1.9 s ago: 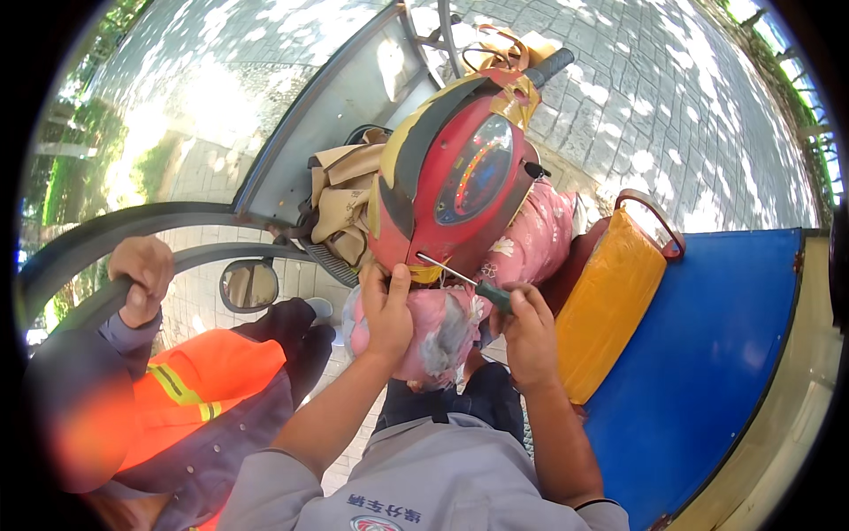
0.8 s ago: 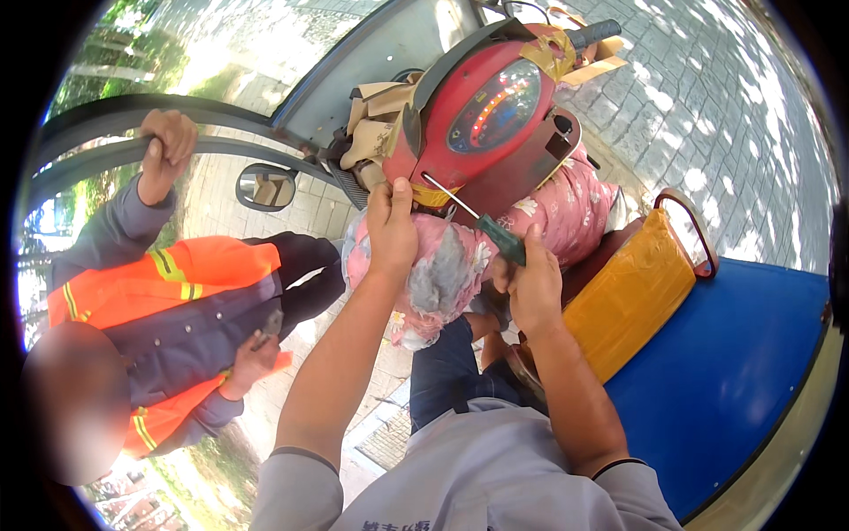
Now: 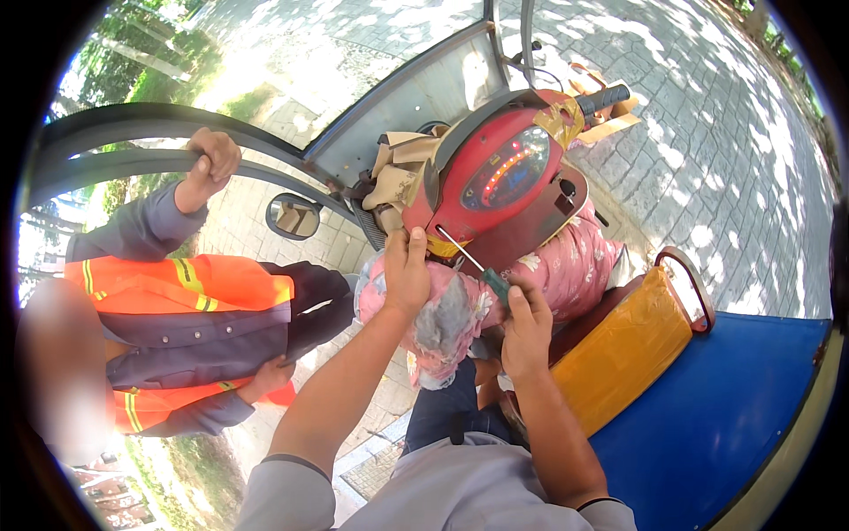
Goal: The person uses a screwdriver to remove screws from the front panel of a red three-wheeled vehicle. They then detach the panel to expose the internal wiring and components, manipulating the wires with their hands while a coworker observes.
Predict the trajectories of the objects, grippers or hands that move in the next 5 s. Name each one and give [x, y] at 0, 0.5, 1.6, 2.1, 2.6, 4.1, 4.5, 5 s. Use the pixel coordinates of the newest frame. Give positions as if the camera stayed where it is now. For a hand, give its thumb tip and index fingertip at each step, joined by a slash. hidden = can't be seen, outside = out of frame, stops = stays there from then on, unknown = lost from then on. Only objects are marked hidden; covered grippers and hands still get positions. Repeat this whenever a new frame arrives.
green-handled screwdriver: [483, 271] [508, 260] [504, 263] [509, 262] [505, 266] [488, 273] [493, 270] [492, 267]
left hand: [416, 230]/[417, 245] [441, 221]/[432, 222] [437, 226]/[428, 232] [437, 227]/[427, 232] [442, 225]/[432, 230] [414, 231]/[418, 245] stops
right hand: [524, 288]/[505, 283] [540, 277]/[522, 269] [536, 293]/[530, 276] [545, 279]/[528, 275] [547, 279]/[525, 283] [524, 287]/[514, 277] [542, 275]/[525, 267] [529, 279]/[518, 270]

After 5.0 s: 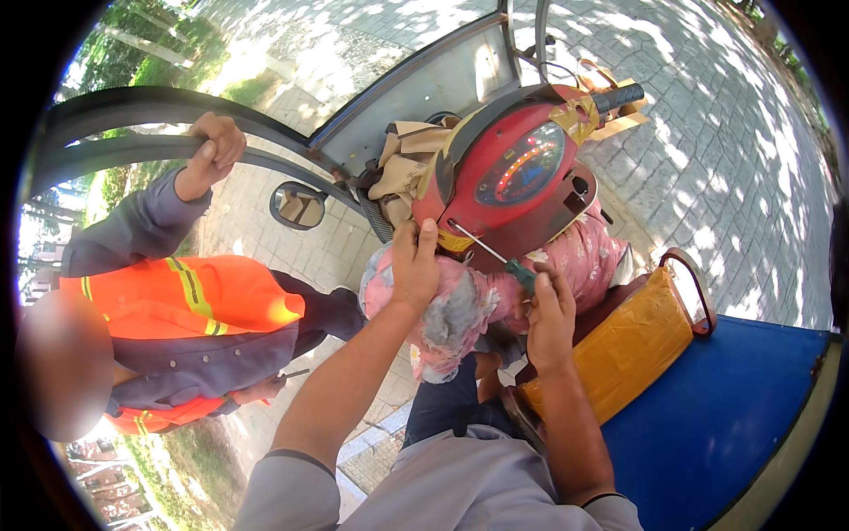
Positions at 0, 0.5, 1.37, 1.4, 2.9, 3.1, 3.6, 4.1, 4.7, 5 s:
green-handled screwdriver: [507, 262] [505, 266] [559, 209] [561, 213] [597, 436] [617, 409] [563, 205] [535, 188] [549, 177] [541, 175]
left hand: [428, 222]/[427, 239] [429, 221]/[426, 238] [427, 221]/[422, 236] [428, 221]/[422, 235] [582, 371]/[575, 362] [562, 361]/[562, 347] [401, 251]/[388, 236] [428, 243]/[425, 225] stops
right hand: [544, 275]/[533, 266] [534, 289]/[537, 267] [600, 235]/[589, 229] [600, 237]/[590, 231] [598, 463]/[592, 453] [623, 438]/[612, 427] [598, 234]/[580, 232] [553, 216]/[556, 208] [581, 192]/[570, 193] [589, 185]/[562, 199]

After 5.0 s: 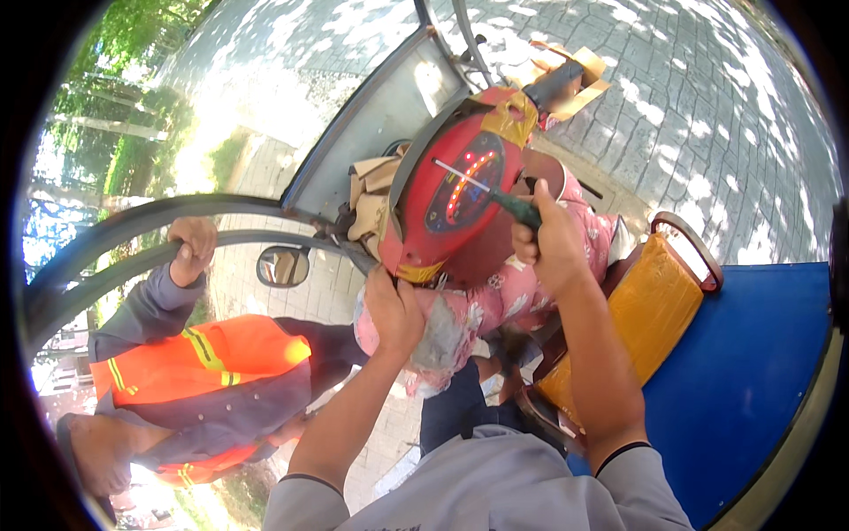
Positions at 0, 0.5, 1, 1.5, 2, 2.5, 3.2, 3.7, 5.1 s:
right hand: [539, 187]/[516, 207] [530, 190]/[527, 187] [527, 202]/[517, 202] [537, 195]/[523, 198] [534, 203]/[520, 206] [523, 208]/[516, 205] [536, 198]/[533, 190] [540, 198]/[541, 183] [536, 208]/[530, 187]

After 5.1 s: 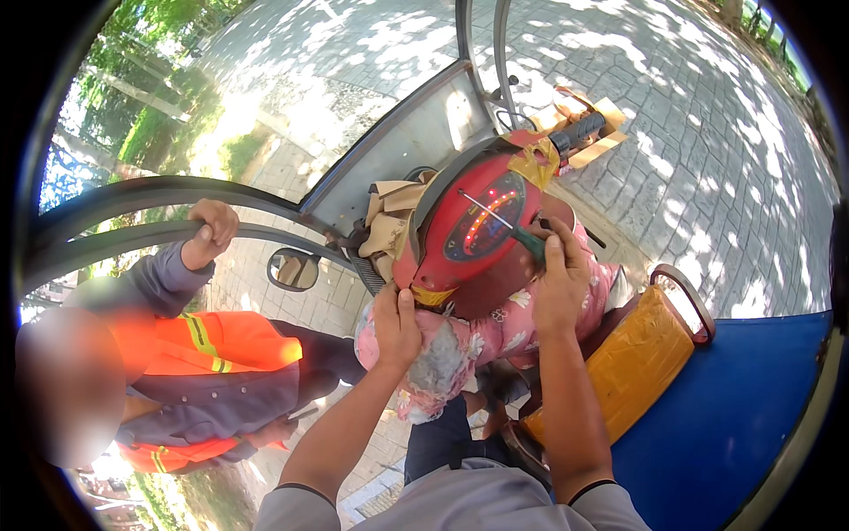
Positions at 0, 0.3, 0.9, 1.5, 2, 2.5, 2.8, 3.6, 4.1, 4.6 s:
green-handled screwdriver: [512, 227] [512, 231] [523, 220] [553, 247] [527, 235] [504, 225] [562, 267] [656, 344] [578, 203] [575, 191]
left hand: [404, 292]/[404, 283] [406, 292]/[406, 284] [407, 291]/[408, 282] [408, 293]/[409, 281] [409, 294]/[410, 283] [407, 290]/[397, 280] [390, 287]/[386, 278] [399, 289]/[389, 278] [401, 293]/[397, 281] [401, 293]/[398, 280]
right hand: [548, 246]/[544, 226] [552, 244]/[551, 226] [550, 252]/[555, 224] [598, 213]/[596, 203] [467, 198]/[476, 194] [497, 228]/[504, 225] [597, 362]/[595, 363] [682, 337]/[677, 326] [621, 217]/[606, 214] [611, 207]/[599, 207]

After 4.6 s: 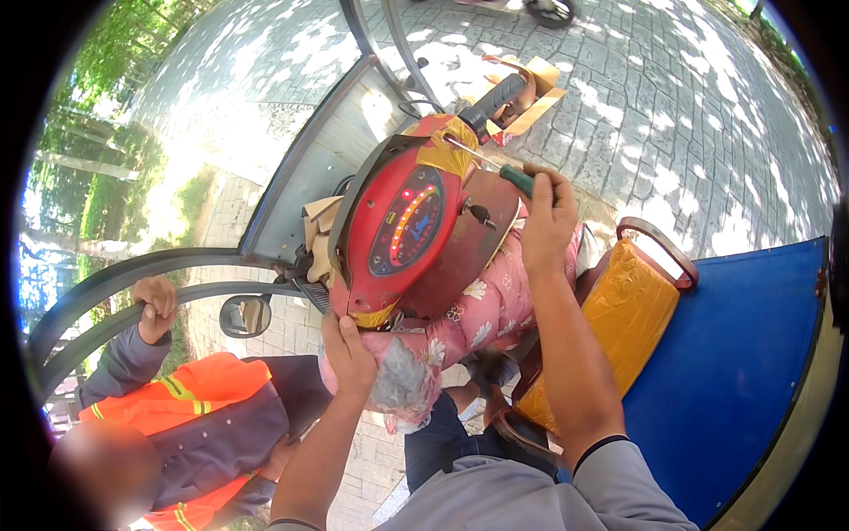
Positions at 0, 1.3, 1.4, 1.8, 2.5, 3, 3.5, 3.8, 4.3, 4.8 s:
right hand: [544, 175]/[532, 178] [531, 183]/[518, 193] [540, 175]/[526, 188] [543, 175]/[531, 183] [538, 180]/[526, 183] [547, 174]/[533, 182] [541, 175]/[523, 180] [544, 172]/[526, 177] [533, 183]/[524, 190] [539, 178]/[529, 186]

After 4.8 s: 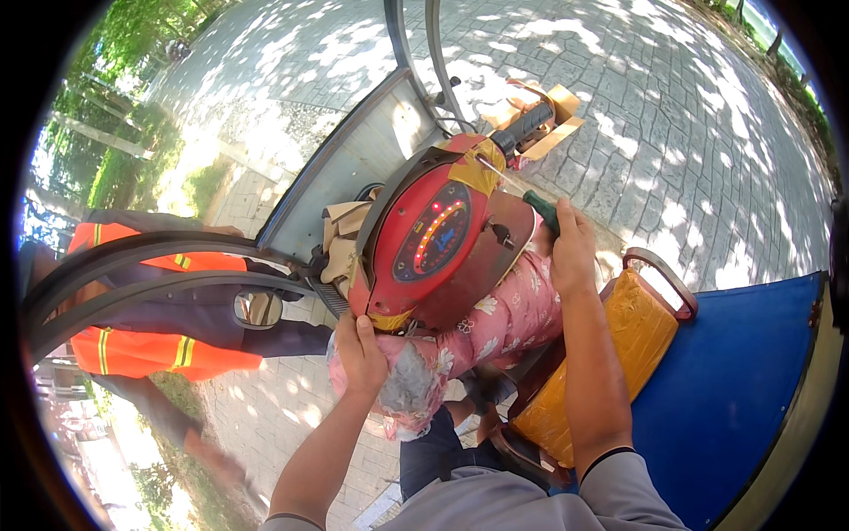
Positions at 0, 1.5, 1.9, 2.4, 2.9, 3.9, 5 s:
green-handled screwdriver: [525, 194] [526, 192] [534, 191] [554, 184] [586, 173] hidden hidden
left hand: [365, 318]/[362, 306] [365, 319]/[363, 310] [372, 315]/[369, 312] [386, 313]/[379, 311] [409, 321]/[391, 304] [435, 328]/[422, 297] [437, 328]/[429, 298]
right hand: [559, 203]/[549, 210] [564, 203]/[548, 213] [571, 199]/[559, 215] [586, 192]/[573, 210] [613, 171]/[597, 194] [624, 181]/[652, 156] [614, 166]/[636, 157]

